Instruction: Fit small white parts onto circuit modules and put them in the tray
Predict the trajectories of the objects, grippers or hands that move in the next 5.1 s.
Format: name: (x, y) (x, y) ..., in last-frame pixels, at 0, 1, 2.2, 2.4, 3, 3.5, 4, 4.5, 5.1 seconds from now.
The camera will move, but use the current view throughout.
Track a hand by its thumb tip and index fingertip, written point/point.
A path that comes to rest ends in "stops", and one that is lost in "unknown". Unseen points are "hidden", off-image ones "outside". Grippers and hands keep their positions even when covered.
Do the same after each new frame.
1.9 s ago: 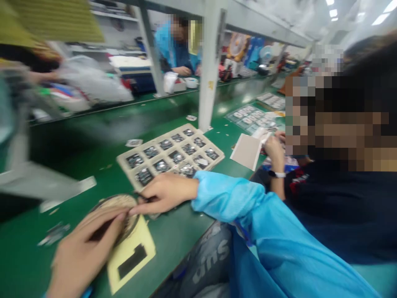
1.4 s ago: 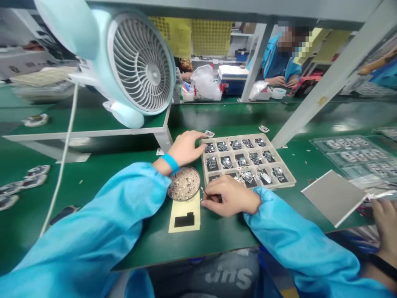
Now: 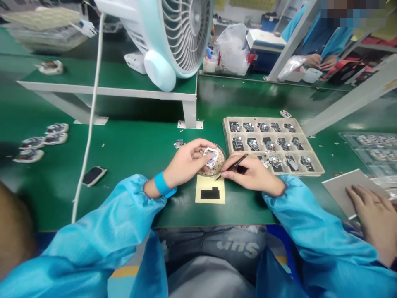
black tweezers: (233, 166) (236, 165) (245, 160) (244, 160) (248, 157) (242, 159) (317, 115) (272, 123) (237, 149)
small white plastic housing: (211, 156) (212, 159) (213, 160) (213, 161) (214, 159) (213, 159) (209, 151) (209, 156) (215, 147)
dark circuit module: hidden hidden hidden hidden hidden hidden hidden (268, 125) (219, 155)
left hand: (215, 156)/(215, 148) (217, 161)/(215, 153) (216, 159)/(216, 154) (216, 159)/(216, 154) (216, 153)/(217, 151) (217, 152)/(216, 150) (216, 156)/(211, 142) (218, 154)/(214, 151) (210, 147)/(214, 138)
right hand: (222, 176)/(221, 173) (229, 171)/(230, 169) (230, 162)/(231, 161) (230, 162)/(231, 162) (233, 161)/(234, 160) (234, 160)/(235, 159) (303, 111)/(287, 122) (263, 126)/(267, 123) (223, 157)/(226, 159)

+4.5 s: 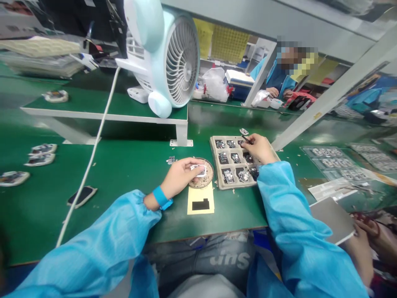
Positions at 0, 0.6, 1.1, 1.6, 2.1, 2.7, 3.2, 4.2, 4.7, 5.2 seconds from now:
black tweezers: (249, 141) (222, 163) (220, 163) (220, 162) (221, 164) (221, 165) (220, 166) (220, 164) (215, 172) (210, 168)
small white plastic housing: (200, 170) (205, 163) (207, 167) (205, 167) (205, 169) (205, 169) (203, 170) (203, 170) (198, 170) (159, 146)
dark circuit module: (246, 142) (209, 169) (208, 171) (205, 169) (204, 170) (205, 172) (203, 171) (202, 171) (199, 172) (160, 146)
left hand: (207, 168)/(203, 166) (201, 162)/(204, 154) (204, 169)/(207, 157) (207, 174)/(208, 158) (207, 174)/(210, 159) (208, 174)/(209, 160) (210, 173)/(212, 162) (205, 170)/(207, 165) (202, 171)/(205, 167) (164, 148)/(161, 149)
right hand: (242, 144)/(245, 141) (211, 170)/(214, 171) (210, 170)/(214, 174) (210, 168)/(216, 173) (211, 172)/(216, 167) (211, 171)/(216, 171) (207, 173)/(210, 167) (209, 171)/(209, 163) (211, 174)/(206, 169) (210, 169)/(206, 167)

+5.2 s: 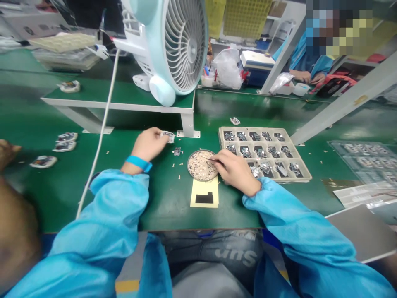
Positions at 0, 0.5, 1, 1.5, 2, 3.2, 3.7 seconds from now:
black tweezers: (215, 161) (226, 156) (239, 159) (225, 178) (234, 165) (233, 164) (222, 177)
small white plastic housing: (167, 137) (148, 127) (144, 124) stops
small white plastic housing: (235, 120) (235, 120) (235, 120) (234, 119) (221, 118) (206, 168) (206, 168)
dark circuit module: (169, 137) (148, 127) (143, 124) stops
left hand: (169, 138)/(167, 139) (152, 125)/(147, 121) (155, 120)/(146, 122) (237, 123)/(230, 116) (223, 130)/(219, 117) (210, 166)/(210, 161) (209, 167)/(211, 162)
right hand: (215, 163)/(211, 160) (223, 158)/(218, 157) (234, 156)/(232, 165) (219, 182)/(231, 186) (223, 173)/(224, 175) (223, 170)/(224, 169) (214, 185)/(214, 183)

